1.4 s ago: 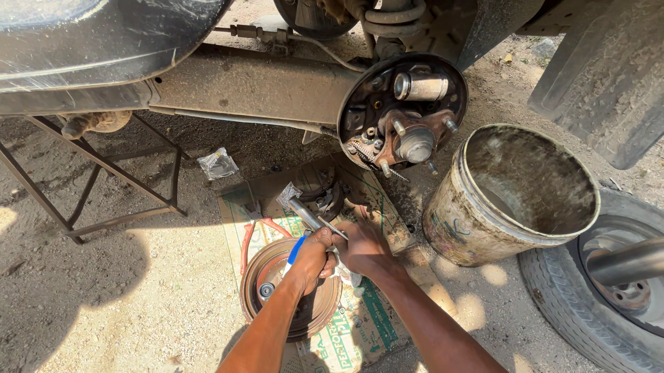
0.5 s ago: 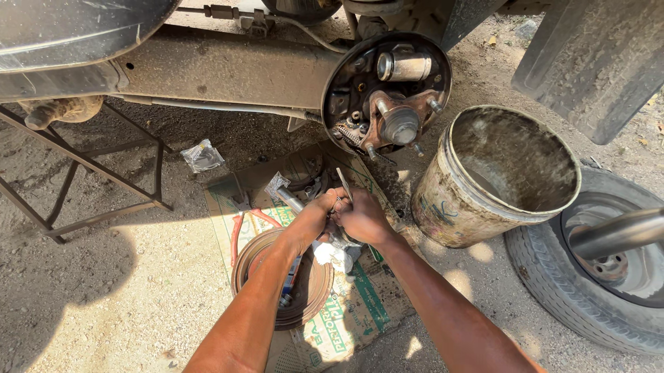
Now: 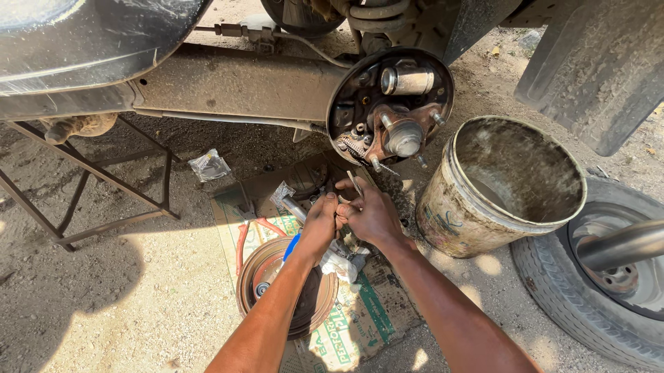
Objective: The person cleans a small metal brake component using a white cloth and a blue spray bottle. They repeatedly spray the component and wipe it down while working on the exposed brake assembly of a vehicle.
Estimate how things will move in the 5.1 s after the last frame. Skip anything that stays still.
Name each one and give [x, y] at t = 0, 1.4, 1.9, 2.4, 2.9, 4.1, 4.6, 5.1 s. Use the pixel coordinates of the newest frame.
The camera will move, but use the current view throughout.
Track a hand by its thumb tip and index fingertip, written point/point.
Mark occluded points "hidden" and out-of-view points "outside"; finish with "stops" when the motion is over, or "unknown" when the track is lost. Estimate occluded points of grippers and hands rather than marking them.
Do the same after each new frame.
green-handled screwdriver: [358, 191] [377, 258] [375, 276] [337, 219] [365, 273] [383, 267] [394, 254] [381, 240]
small metal brake piston: [340, 207] [323, 204] [319, 201] [317, 208] [318, 200] [336, 205] [342, 207] [345, 207]
left hand: [331, 193]/[343, 204] [327, 201]/[326, 197] [324, 202]/[326, 196] [323, 207]/[328, 201] [320, 199]/[327, 197] [343, 207]/[330, 214] [336, 193]/[343, 204] [340, 202]/[343, 215]
right hand: [342, 210]/[341, 191] [339, 222]/[334, 224] [330, 221]/[328, 229] [334, 225]/[330, 227] [329, 213]/[331, 224] [347, 220]/[352, 220] [358, 220]/[364, 215] [356, 220]/[359, 226]

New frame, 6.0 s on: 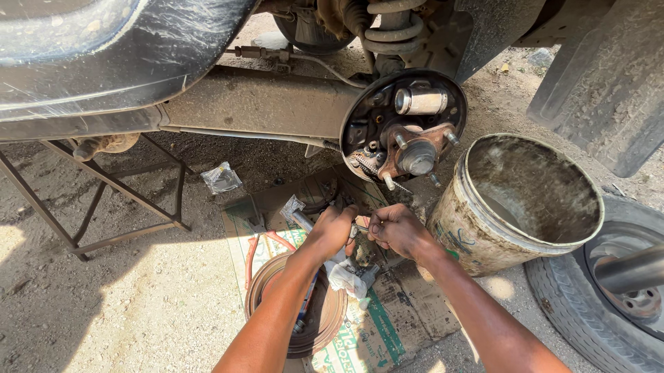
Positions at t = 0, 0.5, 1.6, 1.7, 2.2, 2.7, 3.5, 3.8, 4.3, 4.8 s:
green-handled screwdriver: [376, 232] [369, 219] [400, 291] [402, 294] [402, 294] [409, 300] [405, 276] [388, 234] [388, 231] [378, 226]
small metal brake piston: [351, 225] [333, 230] hidden hidden hidden hidden [349, 234] [352, 243] [354, 244] [357, 238]
left hand: [354, 206]/[347, 240] [328, 210]/[337, 230] [317, 306]/[320, 299] [314, 309]/[317, 303] [307, 321]/[313, 307] [287, 329]/[293, 322] [342, 230]/[351, 226] [353, 239]/[359, 246] [350, 229]/[364, 245] [361, 229]/[365, 254]
right hand: [368, 229]/[371, 237] [369, 219]/[369, 231] [354, 261]/[363, 267] [355, 262]/[363, 267] [355, 263]/[363, 263] [360, 268]/[369, 266] [364, 235]/[369, 226] [366, 246]/[365, 235] [362, 246]/[367, 240] [358, 253]/[365, 243]

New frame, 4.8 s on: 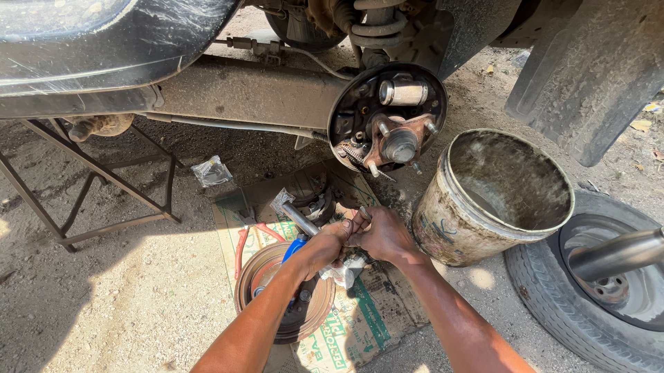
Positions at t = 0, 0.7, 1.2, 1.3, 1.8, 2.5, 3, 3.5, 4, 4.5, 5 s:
green-handled screwdriver: [366, 216] [389, 265] [378, 262] [370, 277] [370, 275] [331, 231] [364, 290] [382, 278] [398, 273] [394, 254] [394, 250]
small metal brake piston: [347, 228] [344, 230] [325, 218] [323, 217] [319, 219] [315, 216] [328, 220] [337, 225] hidden hidden hidden
left hand: [350, 219]/[354, 244] [341, 217]/[356, 230] [318, 210]/[330, 224] [317, 211]/[331, 223] [314, 215]/[325, 219] [318, 214]/[314, 208] [330, 214]/[318, 223] [332, 213]/[325, 220] [340, 220]/[331, 230] [350, 222]/[336, 229] [348, 211]/[338, 235]
right hand: [348, 242]/[354, 232] [349, 230]/[348, 224] [359, 231]/[351, 226] [354, 246]/[350, 231] [331, 242]/[332, 240] [333, 245]/[334, 241] [333, 234]/[336, 237] [344, 236]/[344, 235] [354, 240]/[354, 242] [361, 236]/[358, 240] [364, 237]/[359, 241]

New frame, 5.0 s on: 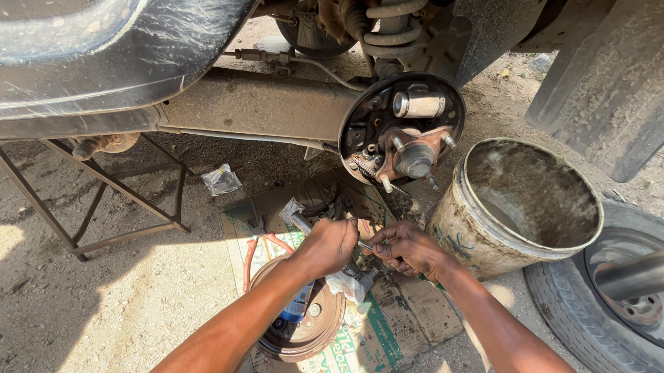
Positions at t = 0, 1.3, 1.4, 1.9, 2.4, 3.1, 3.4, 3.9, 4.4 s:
green-handled screwdriver: [405, 264] [364, 240] [364, 239] [379, 229] [435, 271] [376, 217] [363, 247] [381, 274] [407, 282]
small metal brake piston: hidden [351, 226] [350, 225] [338, 221] [339, 218] [329, 238] [306, 248] hidden hidden
small black rubber seal ring: hidden [346, 229] [345, 229] hidden hidden [327, 240] hidden hidden hidden
left hand: [356, 223]/[345, 248] [348, 202]/[370, 217] [349, 203]/[368, 218] [334, 205]/[345, 205] [333, 217]/[335, 206] [329, 222]/[337, 235] [313, 239]/[312, 243] [277, 298]/[272, 285] [274, 296]/[278, 289]
right hand: [373, 250]/[368, 253] [369, 243]/[368, 246] [370, 242]/[371, 244] [358, 233]/[366, 241] [353, 235]/[361, 235] [377, 222]/[376, 233] [353, 252]/[359, 258] [323, 281]/[332, 271] [349, 277]/[359, 271]

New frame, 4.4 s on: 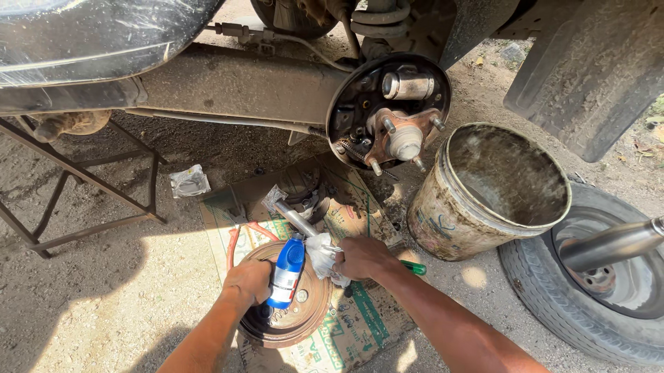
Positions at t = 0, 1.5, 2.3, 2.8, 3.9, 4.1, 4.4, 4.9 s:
green-handled screwdriver: [394, 264] [367, 256] [391, 245] [407, 243] [400, 246] [394, 245] [397, 249] [346, 222]
small metal brake piston: hidden [327, 225] [344, 217] [362, 220] [359, 222] [356, 220] [349, 215] [331, 209]
black rubber dust boot: hidden [337, 226] [362, 222] [374, 219] [361, 218] hidden hidden hidden
left hand: [261, 285]/[264, 278] [333, 228]/[319, 232] [348, 216]/[346, 224] [368, 216]/[380, 232] [373, 226]/[361, 239] [352, 222]/[348, 232] [346, 220]/[341, 229] [330, 205]/[318, 195]
right hand: [337, 262]/[347, 256] [337, 221]/[342, 215] [363, 223]/[359, 217] [377, 219]/[372, 211] [359, 221]/[362, 218] [357, 223]/[362, 217] [354, 221]/[352, 214] [355, 224]/[348, 230]

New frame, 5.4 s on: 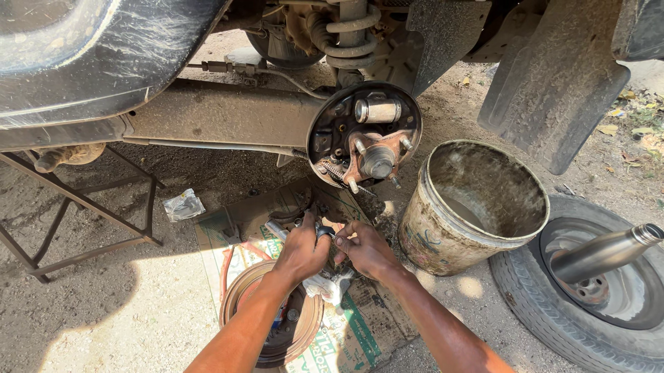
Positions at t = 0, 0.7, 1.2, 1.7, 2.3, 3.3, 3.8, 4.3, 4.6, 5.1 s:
green-handled screwdriver: [334, 236] [382, 287] [350, 233] [394, 212] [341, 233] [382, 274] [380, 269] [428, 305] [431, 306] [390, 244]
small metal brake piston: [322, 232] [327, 235] [338, 231] [323, 249] [314, 251] [322, 242] [336, 238] [272, 244] [263, 250] hidden
black rubber dust boot: hidden hidden hidden hidden [323, 249] [330, 239] [346, 239] [398, 278] stops
left hand: [323, 235]/[310, 214] [334, 238]/[330, 235] [333, 241]/[329, 247] [325, 254]/[315, 259] [311, 219]/[325, 248] [320, 229]/[323, 239] [336, 234]/[340, 234] [288, 251]/[288, 252] [279, 254]/[277, 258] [281, 288]/[277, 279]
right hand: [338, 239]/[339, 240] [343, 243]/[344, 244] [347, 237]/[350, 234] [359, 238]/[344, 238] [323, 251]/[319, 237] [331, 243]/[333, 232] [353, 240]/[353, 235] [402, 275]/[407, 275] [405, 278]/[413, 277] [388, 264]/[392, 263]

